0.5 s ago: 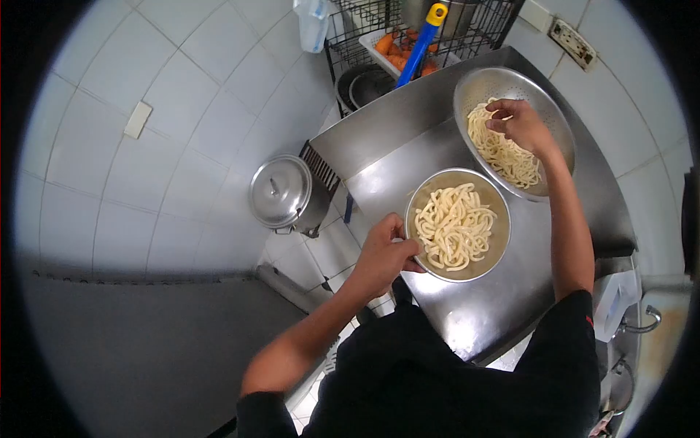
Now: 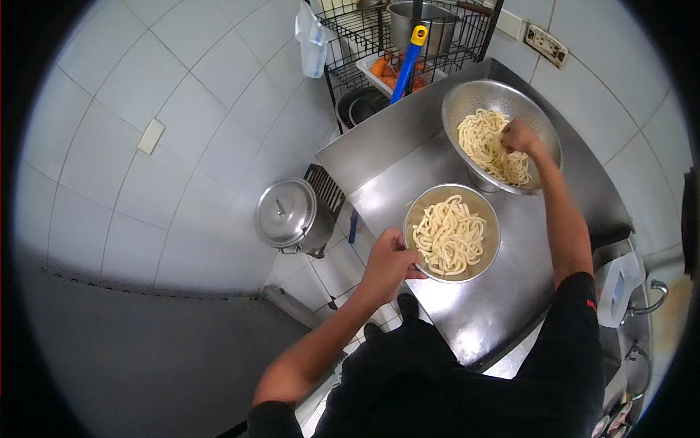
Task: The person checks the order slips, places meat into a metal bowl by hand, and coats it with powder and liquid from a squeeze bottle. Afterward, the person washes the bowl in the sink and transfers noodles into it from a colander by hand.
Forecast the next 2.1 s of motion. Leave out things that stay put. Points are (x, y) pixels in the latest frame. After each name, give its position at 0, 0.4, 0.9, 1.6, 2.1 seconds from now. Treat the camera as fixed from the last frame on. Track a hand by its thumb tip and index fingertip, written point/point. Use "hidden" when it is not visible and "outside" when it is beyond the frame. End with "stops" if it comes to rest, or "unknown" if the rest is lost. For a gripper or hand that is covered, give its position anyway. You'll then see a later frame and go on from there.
small metal bowl of noodles: (452, 233) (454, 229) (452, 243) (464, 253) (450, 244)
handful of noodles: (511, 151) (526, 93) (461, 229) hidden hidden
right hand: (507, 145)/(508, 141) (539, 82)/(533, 77) (474, 230)/(469, 212) (588, 279)/(592, 266) (552, 313)/(559, 303)

